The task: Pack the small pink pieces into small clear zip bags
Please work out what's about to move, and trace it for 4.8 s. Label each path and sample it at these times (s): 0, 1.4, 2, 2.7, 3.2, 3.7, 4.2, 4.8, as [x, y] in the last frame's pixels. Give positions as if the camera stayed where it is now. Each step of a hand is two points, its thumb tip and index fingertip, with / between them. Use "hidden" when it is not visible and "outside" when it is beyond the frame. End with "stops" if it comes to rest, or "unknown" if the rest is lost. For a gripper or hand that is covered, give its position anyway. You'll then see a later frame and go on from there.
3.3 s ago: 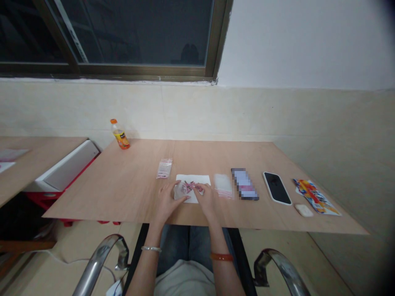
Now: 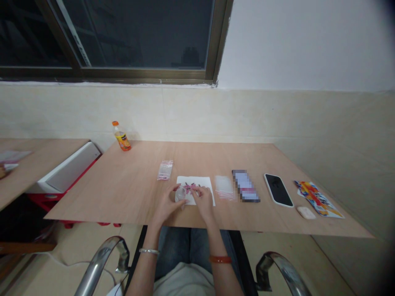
right hand: [193, 190]/[191, 190] [190, 188]/[189, 188] [191, 186]/[187, 186] [184, 193]/[182, 190] [184, 194]/[182, 191] [184, 191]/[183, 190] [184, 192]/[184, 190] [182, 192]/[183, 182]

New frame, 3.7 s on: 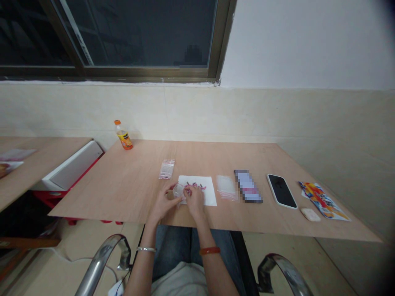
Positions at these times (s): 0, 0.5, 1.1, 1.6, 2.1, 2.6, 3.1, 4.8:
small clear zip bag: [179, 192] [179, 192] [182, 192] [188, 195] [187, 199] [189, 197] [189, 198] [167, 170]
left hand: [181, 197]/[178, 184] [181, 197]/[178, 184] [185, 196]/[181, 183] [186, 189]/[182, 184] [185, 186]/[185, 188] [185, 185]/[185, 188] [190, 189]/[191, 193] [164, 165]/[162, 161]
right hand: [186, 191]/[184, 189] [186, 191]/[186, 189] [184, 191]/[185, 182] [191, 195]/[187, 192] [195, 187]/[193, 187] [196, 186]/[194, 187] [191, 189]/[190, 190] [171, 170]/[171, 163]

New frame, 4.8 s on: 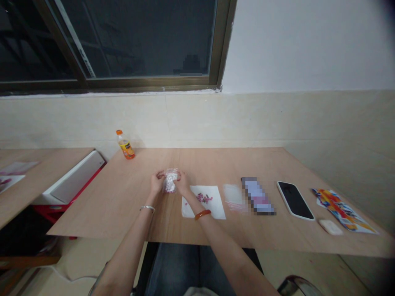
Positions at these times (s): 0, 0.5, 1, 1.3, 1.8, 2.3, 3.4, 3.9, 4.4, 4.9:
small clear zip bag: hidden hidden [234, 198] [234, 198] [236, 199] [237, 199] [237, 198] [219, 196] [208, 200] [211, 216]
left hand: [167, 176]/[165, 171] [165, 177]/[166, 180] [167, 176]/[166, 172] [207, 194]/[210, 187] [233, 211]/[236, 202] [241, 209]/[241, 200] [234, 206]/[238, 204] [217, 205]/[220, 207] [216, 210]/[219, 210] [210, 224]/[213, 202]
right hand: [175, 181]/[175, 173] [170, 179]/[169, 177] [193, 184]/[190, 177] [237, 206]/[235, 193] [246, 212]/[243, 199] [252, 206]/[250, 197] [246, 198]/[247, 194] [225, 203]/[232, 204] [218, 204]/[213, 197] [211, 220]/[208, 205]

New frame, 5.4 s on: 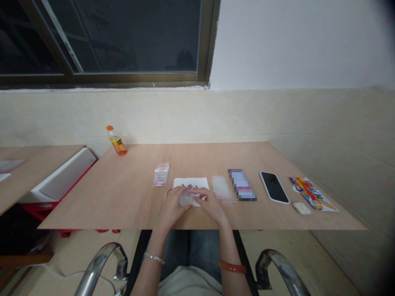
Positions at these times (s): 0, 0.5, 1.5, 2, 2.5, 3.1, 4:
small clear zip bag: [188, 198] [165, 192] [182, 195] [175, 192] [179, 195] stops
left hand: [189, 205]/[189, 190] [171, 194]/[166, 182] [188, 198]/[184, 188] [182, 194]/[176, 182] [186, 198]/[181, 186] stops
right hand: [195, 197]/[189, 193] [178, 198]/[175, 194] [187, 189]/[184, 187] [191, 196]/[190, 192] [196, 187]/[194, 186] [192, 186]/[189, 186] [189, 197]/[187, 194]

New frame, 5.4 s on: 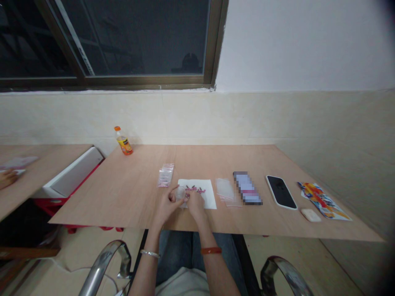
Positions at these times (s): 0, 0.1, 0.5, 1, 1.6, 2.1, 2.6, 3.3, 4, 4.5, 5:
right hand: [185, 198]/[182, 195] [185, 198]/[182, 196] [190, 190]/[189, 189] [192, 189]/[190, 189] [187, 199]/[186, 194] [192, 188]/[191, 188] [193, 188]/[190, 186] [194, 196]/[194, 197] [189, 189]/[189, 186] [192, 196]/[193, 194] [192, 195]/[192, 193]

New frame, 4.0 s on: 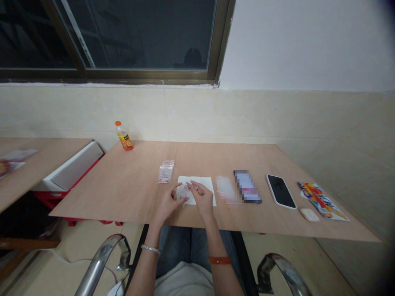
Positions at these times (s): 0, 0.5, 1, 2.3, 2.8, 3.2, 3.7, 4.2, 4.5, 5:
small clear zip bag: [183, 193] [182, 193] [182, 193] [189, 195] [189, 190] [190, 193] [186, 193] [184, 195] [173, 194] [164, 178]
left hand: [186, 198]/[182, 185] [186, 198]/[182, 185] [185, 198]/[182, 185] [185, 187]/[185, 184] [182, 184]/[181, 184] [186, 186]/[185, 187] [183, 186]/[184, 187] [180, 187]/[182, 189] [170, 186]/[171, 189] [163, 169]/[162, 169]
right hand: [190, 185]/[190, 183] [193, 192]/[193, 190] [192, 192]/[192, 189] [192, 190]/[188, 183] [196, 185]/[193, 182] [195, 184]/[193, 184] [189, 186]/[188, 185] [187, 187]/[183, 187] [179, 186]/[173, 186] [169, 171]/[166, 171]

